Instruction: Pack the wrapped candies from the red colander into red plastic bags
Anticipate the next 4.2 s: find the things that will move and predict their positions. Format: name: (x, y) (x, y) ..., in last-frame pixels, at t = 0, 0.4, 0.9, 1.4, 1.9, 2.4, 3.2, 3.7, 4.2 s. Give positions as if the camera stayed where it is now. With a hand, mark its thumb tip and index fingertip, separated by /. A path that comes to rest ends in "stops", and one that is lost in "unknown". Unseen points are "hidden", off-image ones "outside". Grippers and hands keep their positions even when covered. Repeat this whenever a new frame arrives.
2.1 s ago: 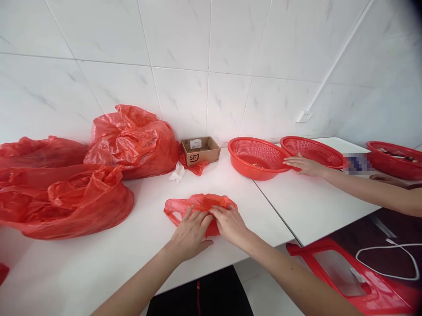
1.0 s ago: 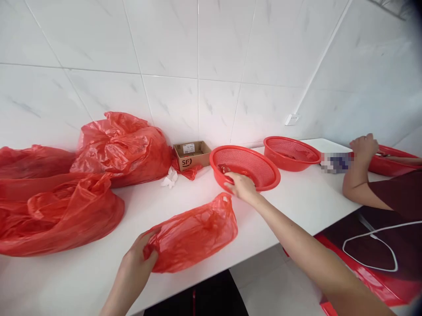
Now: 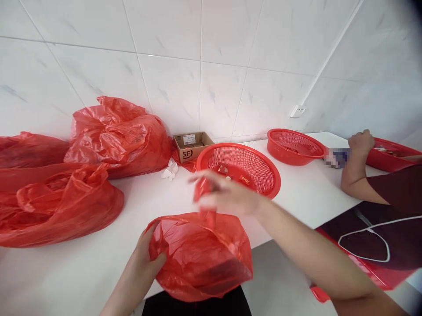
red plastic bag: (201, 255) (192, 244) (191, 246) (190, 248) (178, 238) (179, 238) (182, 242) (177, 244) (171, 247)
handful of red wrapped candies: (206, 200) (196, 221) stops
red wrapped candy packets: (222, 169) (222, 169) (218, 169) (176, 213) (171, 225) stops
small wrapped candies: (245, 181) (245, 181) (245, 181) (245, 181) (245, 181) (245, 181) (233, 170) (174, 247) (174, 247)
left hand: (164, 245)/(161, 220) (159, 248)/(165, 228) unknown
right hand: (200, 201)/(189, 183) (199, 197)/(196, 191) (218, 176)/(217, 168) (187, 215)/(174, 209) (189, 205)/(182, 198) unknown

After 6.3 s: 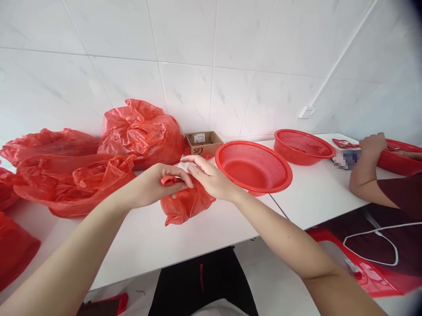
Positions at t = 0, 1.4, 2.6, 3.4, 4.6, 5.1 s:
red plastic bag: (187, 200) (197, 229) (183, 230) (177, 231) hidden hidden
left hand: (182, 183)/(186, 186) (190, 198)/(188, 211) (184, 207)/(189, 203) (191, 200)/(192, 203) unknown
right hand: (191, 168)/(181, 162) (184, 186)/(182, 186) (193, 205)/(190, 205) (183, 218)/(186, 217) (197, 225)/(198, 228) (197, 224)/(198, 228)

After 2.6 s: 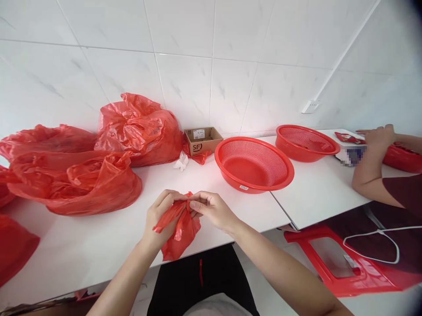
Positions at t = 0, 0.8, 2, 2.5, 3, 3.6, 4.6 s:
red plastic bag: hidden hidden hidden hidden hidden (33, 159) (180, 195)
right hand: (189, 204)/(188, 203) (181, 216)/(184, 214) (195, 223)/(196, 226) (195, 222)/(196, 226) (196, 221)/(195, 225) (196, 221)/(195, 225) (223, 183)/(219, 180)

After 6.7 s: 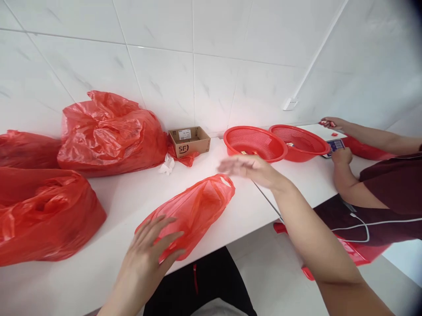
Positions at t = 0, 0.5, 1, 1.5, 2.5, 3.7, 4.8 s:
red plastic bag: (188, 215) (184, 225) (180, 242) (187, 247) (183, 248) (180, 244) (182, 243)
red plastic colander: (255, 145) (246, 160) (239, 171) stops
dark red wrapped candy: hidden hidden hidden (241, 189) (238, 174) (175, 227) (175, 227)
red wrapped candy packets: hidden (221, 178) (221, 178) (221, 178) (221, 178) (219, 169) (200, 235)
left hand: (177, 245)/(181, 234) (156, 238)/(156, 227) (139, 252)/(142, 239) (147, 249)/(150, 239) (139, 251)/(145, 241) (148, 243)/(147, 228) (150, 240)/(145, 224)
right hand: (229, 171)/(215, 165) (223, 175)/(220, 162) (245, 199)/(240, 184) (248, 202)/(241, 196) (236, 180)/(237, 180) (221, 172)/(217, 169) (233, 192)/(229, 191)

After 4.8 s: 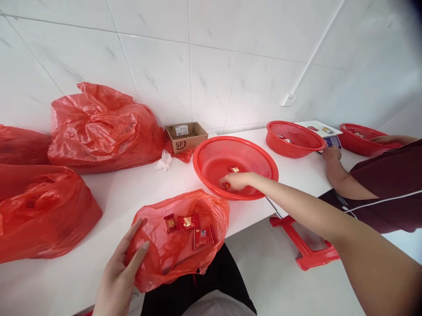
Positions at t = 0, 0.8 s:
yellow and red wrapped candies: (226, 185) (210, 169)
right hand: (230, 188)/(227, 187) (205, 178)/(203, 177)

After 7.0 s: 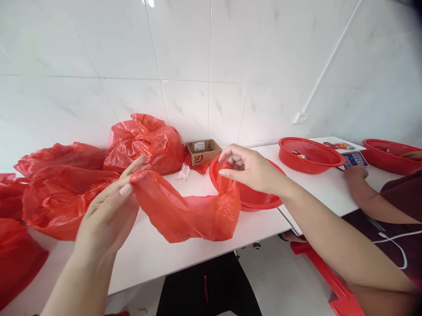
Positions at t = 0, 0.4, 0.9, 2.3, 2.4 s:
red plastic bag: (188, 211) (186, 227) (181, 208) (195, 232) (192, 228)
right hand: (224, 169)/(225, 161) (172, 175)/(171, 166) (190, 176)/(187, 171) (179, 181)/(181, 179) (186, 178)/(188, 175)

